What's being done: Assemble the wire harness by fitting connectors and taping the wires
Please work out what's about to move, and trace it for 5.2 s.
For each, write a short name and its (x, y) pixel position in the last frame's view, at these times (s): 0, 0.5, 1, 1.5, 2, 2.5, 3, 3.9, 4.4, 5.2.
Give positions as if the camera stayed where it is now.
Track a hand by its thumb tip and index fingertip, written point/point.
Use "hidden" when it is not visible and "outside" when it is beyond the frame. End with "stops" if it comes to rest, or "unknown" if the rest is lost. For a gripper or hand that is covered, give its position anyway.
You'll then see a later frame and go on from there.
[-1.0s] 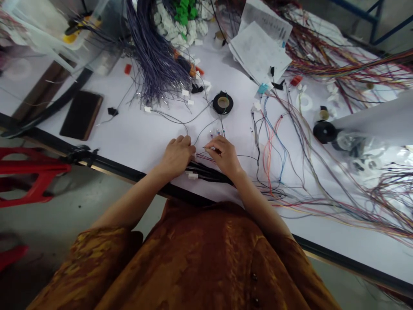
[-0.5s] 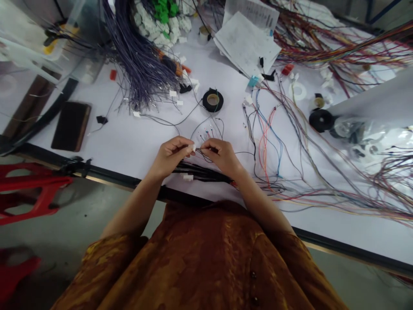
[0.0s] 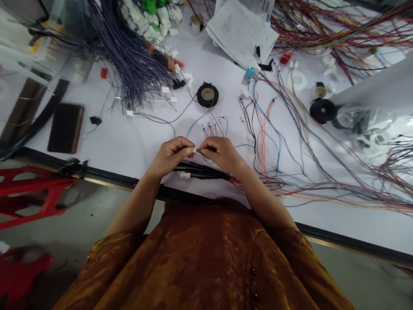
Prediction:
black tape roll: (207, 95) (207, 95) (207, 95) (207, 95) (207, 95) (207, 95) (207, 95) (209, 95) (212, 146) (210, 143)
small white connector: (195, 150) (195, 156) (194, 159) (196, 158) (196, 157) (194, 158) (187, 155) (183, 149) (184, 149) (189, 157)
left hand: (194, 150)/(193, 149) (195, 156)/(195, 155) (193, 157)/(194, 159) (194, 157)/(195, 158) (196, 158)/(195, 156) (194, 159)/(195, 157) (193, 156)/(190, 154) (192, 150)/(190, 151) (194, 150)/(192, 147) (200, 158)/(197, 159)
right hand: (203, 151)/(203, 155) (203, 153)/(203, 159) (204, 160)/(203, 164) (207, 161)/(205, 164) (201, 153)/(200, 158) (200, 159)/(201, 161) (203, 156)/(203, 162) (214, 90)/(213, 82) (210, 138)/(206, 135) (212, 143)/(209, 139)

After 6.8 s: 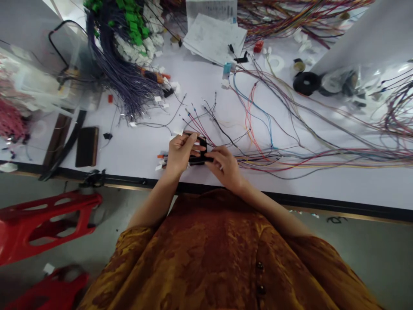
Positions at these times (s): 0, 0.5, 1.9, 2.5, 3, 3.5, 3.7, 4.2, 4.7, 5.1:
black tape roll: (202, 150) (222, 143) (219, 134) (229, 141) (217, 151) (210, 136) (212, 131) (232, 137) (229, 144) (227, 146)
multicolored wire harness with black taped branches: (226, 159) (225, 157) (226, 159) (225, 159) (228, 156) (227, 152) (226, 151) (225, 152) (226, 155) (226, 156)
small white connector: (177, 133) (175, 136) (187, 146) (182, 123) (225, 104) (235, 156) (227, 175) (180, 119) (195, 107) (187, 122)
left hand: (197, 132)/(200, 137) (193, 130)/(191, 136) (202, 144)/(202, 147) (212, 133)/(210, 139) (228, 132)/(223, 138) (220, 147)/(222, 148) (219, 150)/(223, 151) (213, 134)/(213, 136) (220, 139)/(217, 141) (221, 143)/(220, 145)
right hand: (208, 161)/(207, 153) (220, 147)/(222, 132) (222, 131)/(221, 126) (230, 143)/(235, 129) (215, 168)/(217, 147) (217, 124)/(220, 128) (218, 121)/(220, 130) (234, 134)/(235, 123) (221, 147)/(223, 138) (222, 145)/(222, 145)

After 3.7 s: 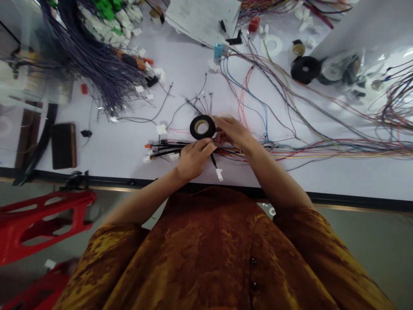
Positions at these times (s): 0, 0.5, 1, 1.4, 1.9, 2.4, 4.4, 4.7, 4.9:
black tape roll: (203, 127) (225, 132) (222, 140) (219, 142) (229, 98) stops
small white connector: (219, 174) (167, 114) (183, 100) (175, 118) (171, 124) (174, 109) (168, 123) stops
left hand: (210, 149)/(214, 149) (203, 131)/(204, 133) (211, 136)/(208, 138) (212, 140)/(211, 142) (204, 135)/(208, 139) (203, 130)/(203, 135) unknown
right hand: (208, 117)/(210, 126) (226, 130)/(227, 117) (213, 145)/(214, 134) (214, 142)/(214, 142) (215, 95)/(220, 87) (208, 142)/(207, 147) (239, 196)/(233, 181) (245, 189)/(230, 184) (247, 189)/(231, 184)

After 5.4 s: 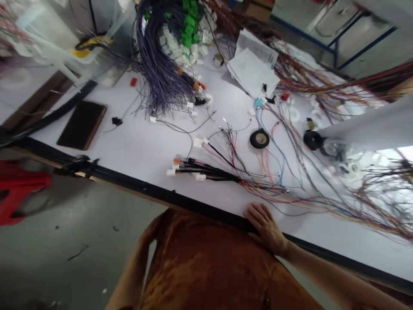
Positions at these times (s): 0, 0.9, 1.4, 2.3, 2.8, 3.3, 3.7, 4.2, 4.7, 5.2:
small white connector: (205, 141) (257, 126) (217, 136) hidden hidden hidden hidden hidden hidden hidden
white connector with green wire: (197, 143) (197, 136) (199, 137) (217, 146) (221, 128) (218, 150) (194, 136) (196, 150) stops
right hand: (248, 231)/(243, 214) (244, 159)/(244, 160) (235, 162)/(232, 162) (247, 155)/(238, 159) (251, 157)/(238, 156) (245, 142)/(250, 125) (280, 183)/(277, 179) (270, 187)/(266, 182) (266, 183)/(260, 180) (264, 165)/(261, 167)

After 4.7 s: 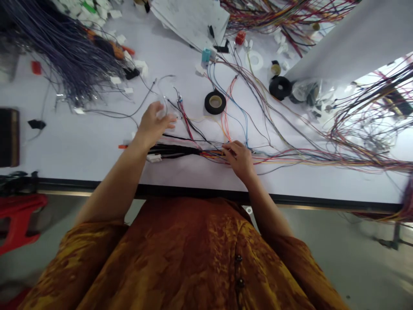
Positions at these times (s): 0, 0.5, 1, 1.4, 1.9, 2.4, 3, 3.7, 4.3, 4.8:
white connector with green wire: (135, 135) (135, 135) (135, 135) (135, 135) (135, 135) (135, 135) (129, 125) (151, 107) (151, 112) (157, 118)
right hand: (225, 150)/(221, 148) (218, 131)/(216, 135) (228, 129)/(224, 128) (201, 134)/(198, 134) (195, 128)/(196, 130) (177, 113)/(178, 119) (170, 116)/(171, 121) (168, 114)/(169, 122) (168, 118)/(167, 126) (167, 120)/(171, 130)

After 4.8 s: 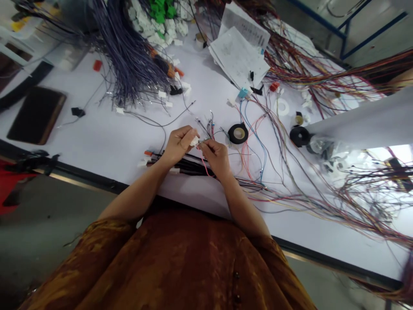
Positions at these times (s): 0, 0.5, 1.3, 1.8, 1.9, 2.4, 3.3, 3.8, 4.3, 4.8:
white connector with green wire: (194, 141) (185, 134) (182, 141) stops
left hand: (200, 129)/(197, 141) (189, 125)/(189, 138) (243, 187)/(242, 184) (245, 180)/(239, 180) (244, 187)/(237, 187) (259, 184)/(260, 183) (264, 173)/(267, 171) (270, 171)/(266, 169) (269, 168)/(267, 168) (250, 127)/(249, 124)
right hand: (201, 144)/(200, 152) (216, 153)/(212, 152) (261, 190)/(260, 181) (261, 184)/(260, 177) (263, 184)/(262, 176) (266, 181)/(265, 181) (267, 186)/(265, 182) (266, 184)/(263, 182) stops

